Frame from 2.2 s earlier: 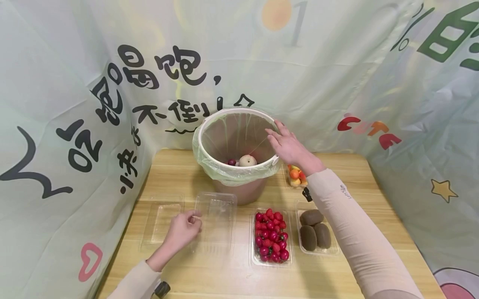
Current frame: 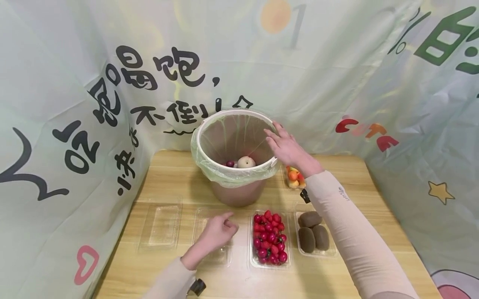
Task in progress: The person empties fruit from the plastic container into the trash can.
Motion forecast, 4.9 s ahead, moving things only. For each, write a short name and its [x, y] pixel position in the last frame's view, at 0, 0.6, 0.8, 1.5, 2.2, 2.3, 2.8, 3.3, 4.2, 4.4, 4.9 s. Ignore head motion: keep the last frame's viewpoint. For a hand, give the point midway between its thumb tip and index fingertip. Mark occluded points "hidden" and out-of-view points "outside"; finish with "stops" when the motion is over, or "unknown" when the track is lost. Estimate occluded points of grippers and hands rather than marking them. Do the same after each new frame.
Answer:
clear container for cherries and strawberries: [269, 238] [269, 238] [269, 238] [270, 238] [271, 240] [271, 240] [270, 240] [268, 234] [258, 209] [256, 204] [250, 192]
left hand: [239, 222] [256, 228] [255, 228] [259, 232] [258, 235] [259, 236] [257, 233] [253, 224] [241, 203] [237, 197] [233, 186]

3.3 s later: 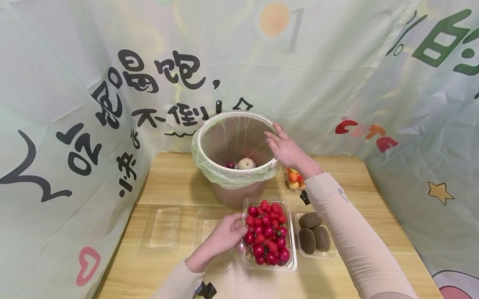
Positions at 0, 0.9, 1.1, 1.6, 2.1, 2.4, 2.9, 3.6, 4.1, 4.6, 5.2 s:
clear container for cherries and strawberries: [268, 234] [258, 210] [256, 205] [251, 193] [243, 171] [238, 159] [232, 141] [230, 129] [229, 128] [227, 119] [226, 115]
left hand: [254, 225] [241, 203] [237, 197] [233, 187] [227, 169] [221, 159] [215, 139] [214, 125] [212, 120] [210, 112] [207, 109]

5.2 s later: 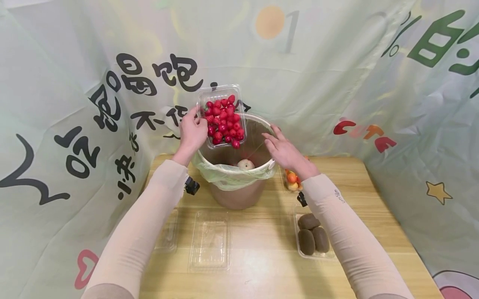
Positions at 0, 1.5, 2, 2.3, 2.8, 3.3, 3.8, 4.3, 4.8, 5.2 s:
clear container for cherries and strawberries: [223, 117] [222, 112] [221, 112] [221, 112] [221, 111] [222, 109] stops
left hand: [205, 111] [204, 105] [204, 105] [204, 105] [206, 104] [206, 103] stops

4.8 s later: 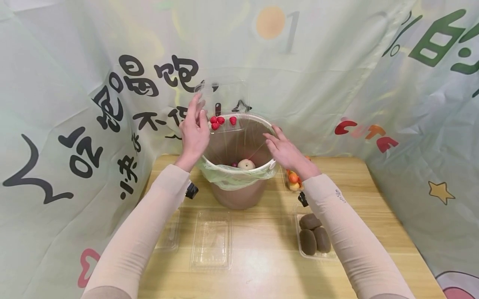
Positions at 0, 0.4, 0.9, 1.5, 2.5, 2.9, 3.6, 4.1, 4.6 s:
clear container for cherries and strawberries: [225, 106] [225, 106] [225, 106] [224, 105] [227, 105] [229, 111] [236, 130] [242, 142] [242, 155]
left hand: [206, 101] [206, 100] [206, 100] [204, 99] [209, 102] [211, 108] [219, 125] [223, 136] [223, 148]

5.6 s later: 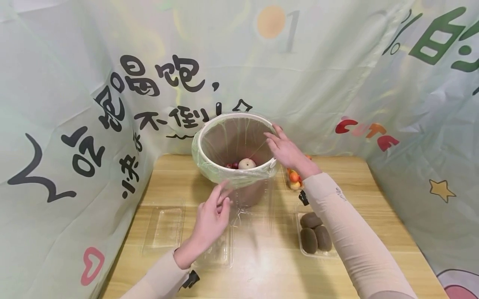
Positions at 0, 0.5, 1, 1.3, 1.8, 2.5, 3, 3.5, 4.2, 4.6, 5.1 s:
clear container for cherries and strawberries: [249, 201] [253, 216] [257, 227] [260, 230] [264, 234] [265, 238] stops
left hand: [233, 191] [238, 201] [245, 217] [245, 220] [251, 223] [250, 227] [248, 222] [209, 184] [203, 125] [213, 125] [216, 129]

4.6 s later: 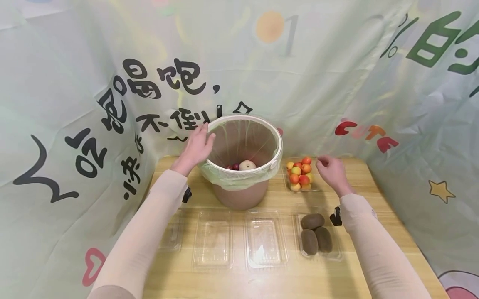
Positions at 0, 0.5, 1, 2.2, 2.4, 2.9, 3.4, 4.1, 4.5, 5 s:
clear container of yellow-orange fruit: [300, 174] [300, 174] [300, 174] [299, 174] [299, 172] [298, 165] [298, 155] [300, 141] [300, 132] [295, 119]
right hand: [323, 161] [323, 168] [323, 172] [321, 182] [320, 180] [319, 173] [319, 163] [323, 149] [323, 139] [320, 127]

